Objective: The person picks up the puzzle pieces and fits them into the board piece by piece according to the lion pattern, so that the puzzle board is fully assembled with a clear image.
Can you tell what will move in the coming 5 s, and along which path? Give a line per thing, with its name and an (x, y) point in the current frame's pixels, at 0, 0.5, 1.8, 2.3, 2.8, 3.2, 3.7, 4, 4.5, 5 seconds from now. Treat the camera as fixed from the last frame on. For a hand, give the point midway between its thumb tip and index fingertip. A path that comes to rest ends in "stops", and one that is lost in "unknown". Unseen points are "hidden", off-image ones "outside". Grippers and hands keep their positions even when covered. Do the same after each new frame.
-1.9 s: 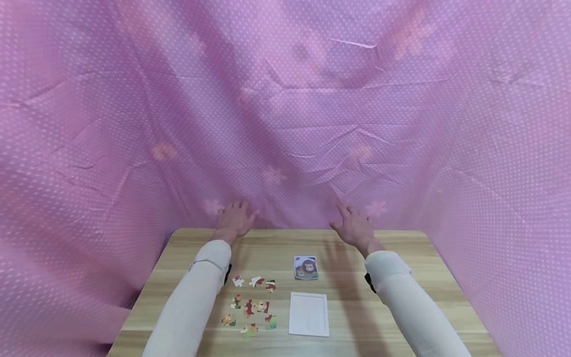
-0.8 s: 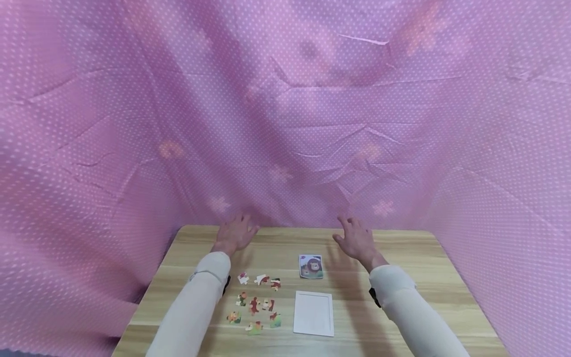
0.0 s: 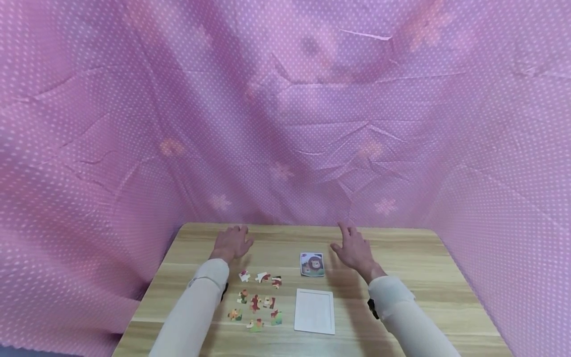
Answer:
white puzzle piece with pink mark: (244, 276) (244, 276) (244, 276) (247, 275) (247, 273) (246, 271) (246, 271) (247, 270) (250, 269) (263, 268)
left hand: (246, 235) (246, 245) (241, 279) (242, 277) (243, 276) (244, 273) (243, 273) (244, 271) (248, 266) (261, 265)
right hand: (332, 232) (328, 241) (327, 261) (323, 267) (323, 274) (324, 278) (326, 286) (326, 288) (329, 293) (328, 294)

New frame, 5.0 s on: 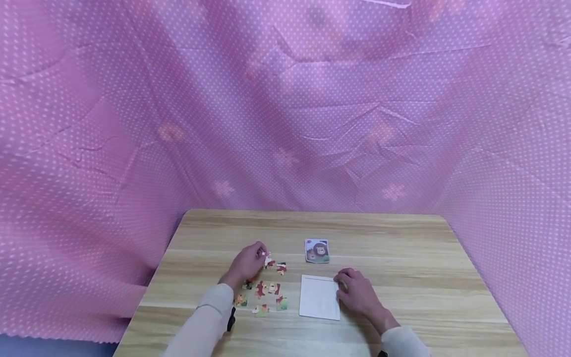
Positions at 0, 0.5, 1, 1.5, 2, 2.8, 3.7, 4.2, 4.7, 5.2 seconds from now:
white puzzle piece with pink mark: (266, 257) (278, 264) (295, 278) (301, 283) (307, 284) (310, 286) (309, 284) (310, 284) (310, 280) (312, 286)
left hand: (264, 254) (275, 261) (293, 275) (299, 279) (303, 279) (306, 281) stops

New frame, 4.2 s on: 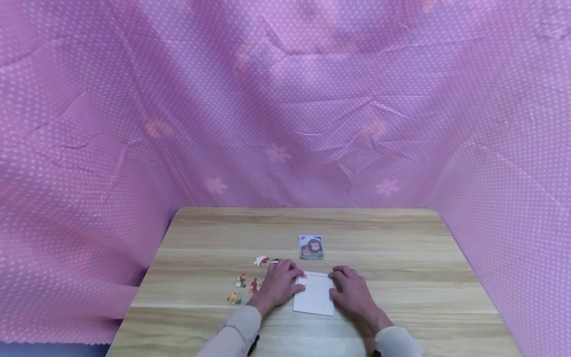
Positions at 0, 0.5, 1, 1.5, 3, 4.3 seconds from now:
left hand: (301, 279) (300, 275) (299, 278) (293, 268) (258, 264) (259, 264)

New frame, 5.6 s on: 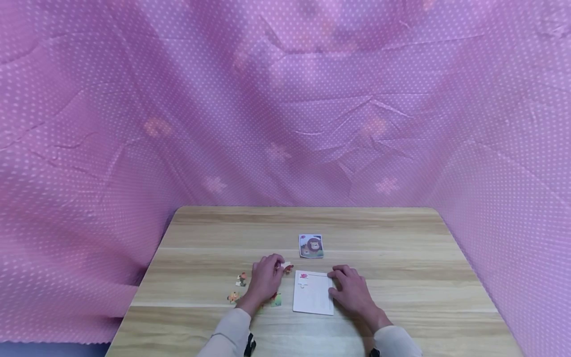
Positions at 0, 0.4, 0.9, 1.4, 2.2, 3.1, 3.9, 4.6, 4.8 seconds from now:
white and brown puzzle piece: (287, 267) (292, 267) (299, 265) (305, 265) (310, 269) (311, 272) (311, 273) (314, 280) (314, 280)
left hand: (281, 264) (287, 264) (291, 261) (297, 261) (301, 266) (303, 270) (303, 272) (293, 269) (289, 267)
right hand: (324, 281) (324, 278) (320, 273) (318, 269) (320, 272) (320, 273) (319, 275) (324, 283) (324, 284)

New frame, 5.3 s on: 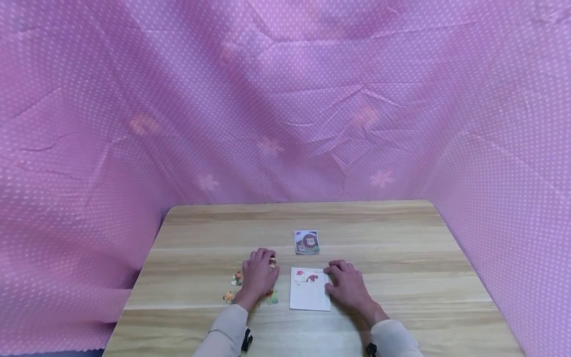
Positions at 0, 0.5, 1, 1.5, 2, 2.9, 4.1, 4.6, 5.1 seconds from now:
brown puzzle piece with dark stripe: (272, 262) (272, 262) (270, 257) (270, 258) (274, 257) (298, 269) (318, 272) stops
left hand: (274, 258) (269, 256) (270, 254) (271, 255) (273, 255) (296, 264) (314, 267) (315, 267) (314, 273)

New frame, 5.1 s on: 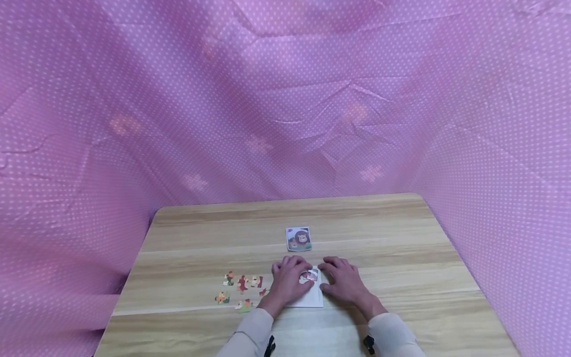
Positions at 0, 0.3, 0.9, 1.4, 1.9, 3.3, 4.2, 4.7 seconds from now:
left hand: (309, 273) (309, 274) (305, 269) (292, 267) (277, 269) (237, 280) (224, 278) (223, 279)

